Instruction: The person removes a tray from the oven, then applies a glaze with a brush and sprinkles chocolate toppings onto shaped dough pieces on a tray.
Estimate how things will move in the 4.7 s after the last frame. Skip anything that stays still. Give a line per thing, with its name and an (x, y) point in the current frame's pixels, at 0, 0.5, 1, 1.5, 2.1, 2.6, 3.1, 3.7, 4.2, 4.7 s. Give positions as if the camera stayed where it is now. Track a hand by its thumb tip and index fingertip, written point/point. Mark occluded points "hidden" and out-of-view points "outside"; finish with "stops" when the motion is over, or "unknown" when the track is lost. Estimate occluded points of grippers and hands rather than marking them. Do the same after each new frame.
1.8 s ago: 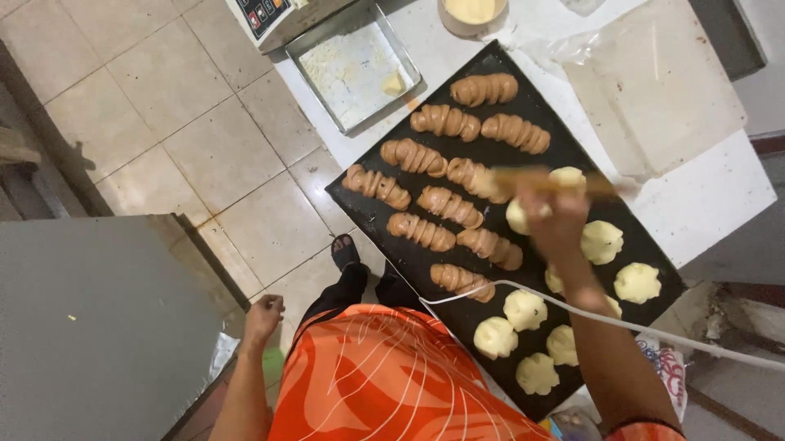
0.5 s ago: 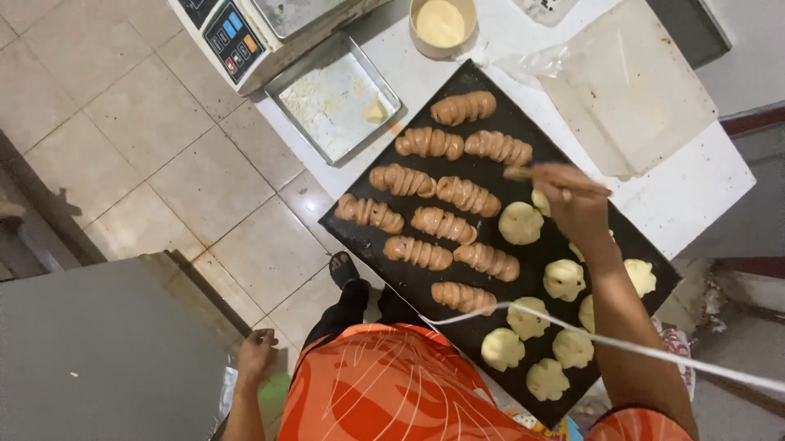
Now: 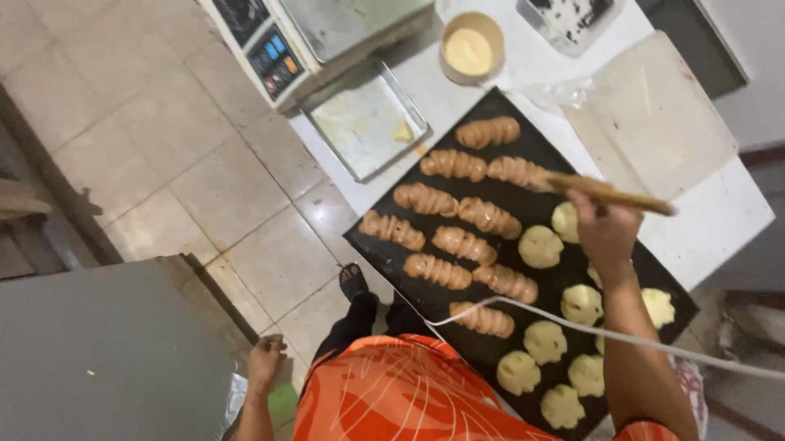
wooden pastry brush: (601, 192) (534, 4) (513, 87) (545, 116) (583, 87) (471, 124) (478, 174) (532, 145) (575, 203) outside
tan bowl of glaze: (471, 48) (471, 48) (471, 48) (471, 48) (471, 48) (471, 48) (471, 48) (471, 48) (471, 48) (444, 43)
left hand: (279, 340)/(284, 341) (276, 366)/(283, 374) (281, 350)/(284, 353) (288, 369)/(291, 374) (286, 352)/(289, 355) (291, 363)/(291, 362) (294, 365)/(294, 365) (287, 350)/(288, 351) (317, 256)/(315, 275) (409, 57)/(394, 44)
right hand: (574, 185)/(572, 181) (502, 25)/(507, 22) (498, 108)/(493, 110) (524, 129)/(520, 128) (555, 100)/(560, 104) (442, 140)/(450, 147) (461, 177)/(462, 175) (495, 160)/(504, 163) (545, 203)/(547, 194) outside

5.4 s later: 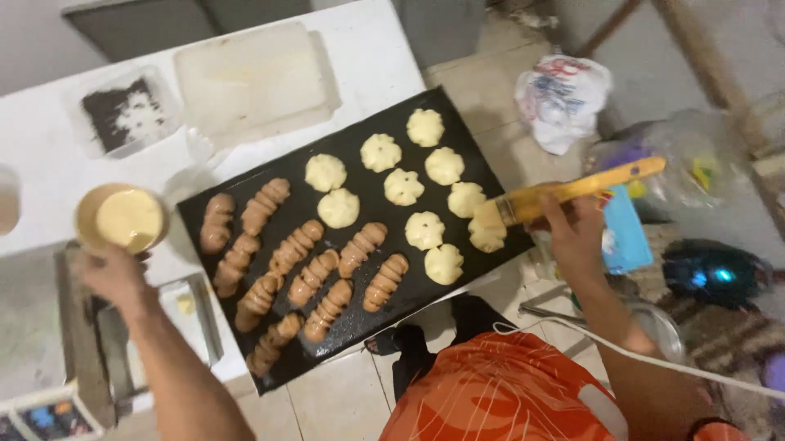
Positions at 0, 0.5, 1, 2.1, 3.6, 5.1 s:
wooden pastry brush: (568, 192) (398, 220) (510, 126) (434, 104) (498, 89) (496, 173)
tan bowl of glaze: (121, 220) (387, 244) (497, 211) (538, 211) (560, 307) (576, 329)
left hand: (110, 239)/(111, 230) (351, 253)/(338, 254) (459, 233)/(433, 227) (502, 262)/(473, 260) (533, 339)/(498, 329) (552, 355)/(514, 342)
right hand: (542, 195)/(537, 194) (399, 230)/(405, 223) (497, 147)/(493, 147) (438, 110)/(439, 104) (488, 119)/(481, 110) (499, 199)/(494, 192)

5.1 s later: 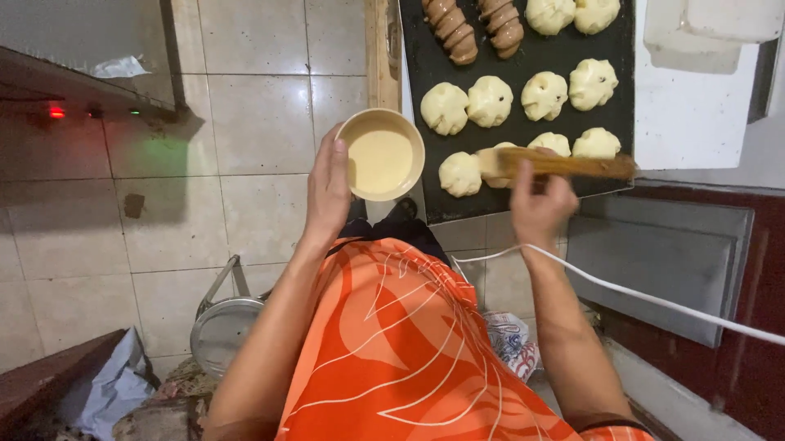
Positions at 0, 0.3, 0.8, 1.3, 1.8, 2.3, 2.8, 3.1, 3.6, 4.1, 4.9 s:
wooden pastry brush: (558, 165) (522, 217) (526, 131) (460, 115) (504, 120) (589, 73) (645, 104) (562, 115) (663, 28) (690, 43) (737, 21)
tan bowl of glaze: (379, 154) (384, 151) (416, 154) (362, 153) (358, 146) (371, 137) (417, 137) (503, 129) (485, 158) (485, 163) (501, 144)
left hand: (334, 139)/(346, 123) (340, 137)/(351, 122) (378, 133)/(385, 112) (320, 140)/(330, 118) (316, 131)/(325, 111) (330, 120)/(338, 103) (383, 117)/(381, 103) (474, 118)/(462, 99) (460, 170)/(437, 146) (461, 176)/(440, 152) (480, 151)/(455, 130)
right hand: (519, 165)/(529, 162) (504, 204)/(508, 196) (488, 132)/(495, 128) (446, 108)/(445, 98) (486, 119)/(493, 116) (552, 78)/(559, 83) (590, 89)/(579, 109) (540, 122)/(548, 132) (626, 43)/(633, 50) (645, 54)/(647, 47) (696, 31)/(701, 27)

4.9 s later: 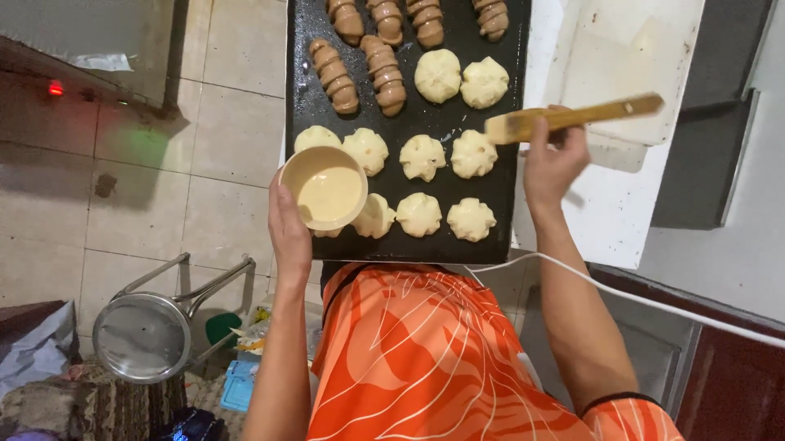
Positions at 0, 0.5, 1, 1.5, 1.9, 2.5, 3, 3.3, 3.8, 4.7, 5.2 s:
wooden pastry brush: (573, 118) (481, 228) (465, 173) (572, 36) (561, 46) (487, 15) (522, 43) (515, 66) (425, 77) (91, 40) outside
tan bowl of glaze: (323, 187) (344, 187) (416, 173) (387, 176) (374, 184) (358, 187) (335, 202) (327, 197) (280, 196) (61, 76) outside
left hand: (276, 187)/(285, 165) (298, 182)/(305, 159) (380, 158)/(386, 141) (346, 166)/(356, 144) (334, 176)/(342, 154) (315, 180)/(326, 155) (291, 194)/(302, 169) (283, 195)/(293, 168) (236, 192)/(249, 165) (14, 49)/(76, 48) outside
right hand: (536, 119)/(544, 116) (480, 197)/(483, 194) (444, 172)/(455, 163) (549, 43)/(554, 47) (525, 54)/(532, 57) (473, 30)/(486, 31) (489, 46)/(500, 49) (488, 69)/(496, 67) (440, 74)/(438, 62) (120, 77)/(173, 90) outside

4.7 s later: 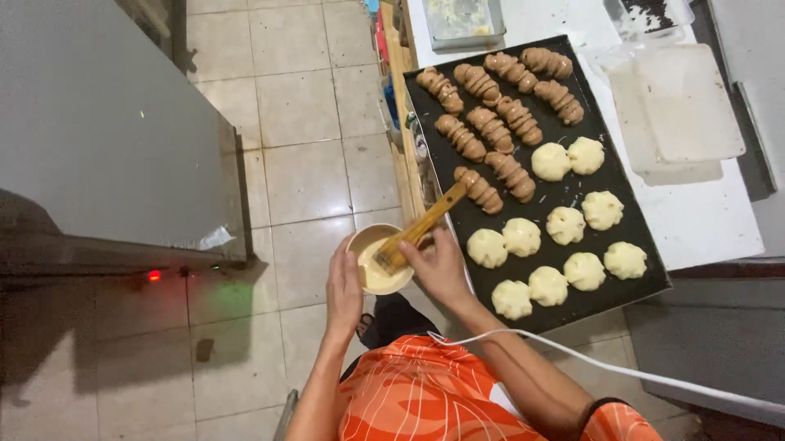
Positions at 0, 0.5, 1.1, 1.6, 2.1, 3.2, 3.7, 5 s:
wooden pastry brush: (420, 228) (466, 77) (587, 1) outside stops
tan bowl of glaze: (380, 260) (421, 84) outside outside stops
square metal pan: (464, 18) (464, 18) (464, 18) outside outside outside (433, 20) (500, 29)
small chunk of cheese: (483, 29) (483, 29) (483, 29) (483, 29) (414, 26) (457, 12) stops
left hand: (351, 253)/(356, 237) (395, 66)/(396, 67) (390, 33)/(392, 37) (415, 4)/(402, 0) outside outside outside outside
right hand: (393, 246)/(413, 242) (432, 119)/(427, 145) (559, 11)/(555, 23) outside (411, 8)/(418, 8) outside (398, 22)/(399, 14) (591, 141)/(593, 135)

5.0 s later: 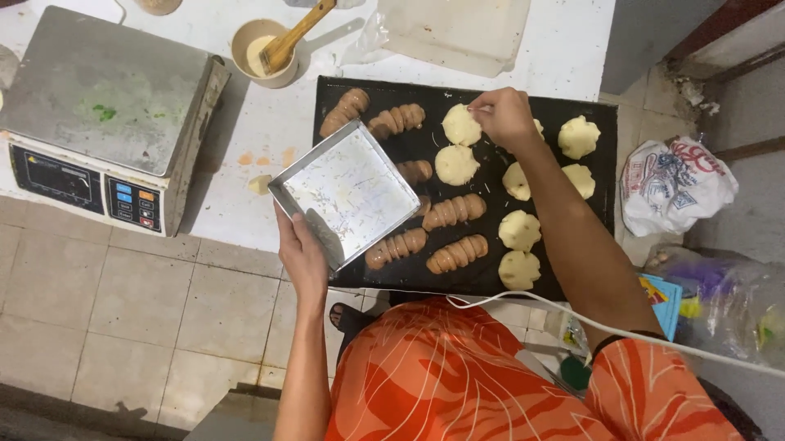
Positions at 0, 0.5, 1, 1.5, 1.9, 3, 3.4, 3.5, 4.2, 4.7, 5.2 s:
square metal pan: (345, 194) (345, 194) (315, 221) (239, 259) (236, 203) (230, 198) stops
small chunk of cheese: (259, 185) (259, 185) (259, 185) (260, 188) (245, 201) (232, 222) stops
clear tub of chocolate chips: outside outside outside outside outside outside outside (143, 48) (408, 348) (450, 300) (435, 309)
left hand: (295, 216)/(273, 197) (296, 222)/(274, 203) (260, 249)/(244, 233) (215, 297)/(191, 296) (197, 271)/(188, 256) unknown
right hand: (477, 117)/(470, 110) (481, 104)/(477, 99) (423, 146)/(417, 121) (263, 193)/(243, 180) (246, 197)/(238, 173) outside (151, 32)/(129, 25) (123, 138)/(126, 124) (380, 343)/(379, 331) (524, 284)/(523, 278) (528, 259)/(522, 252)

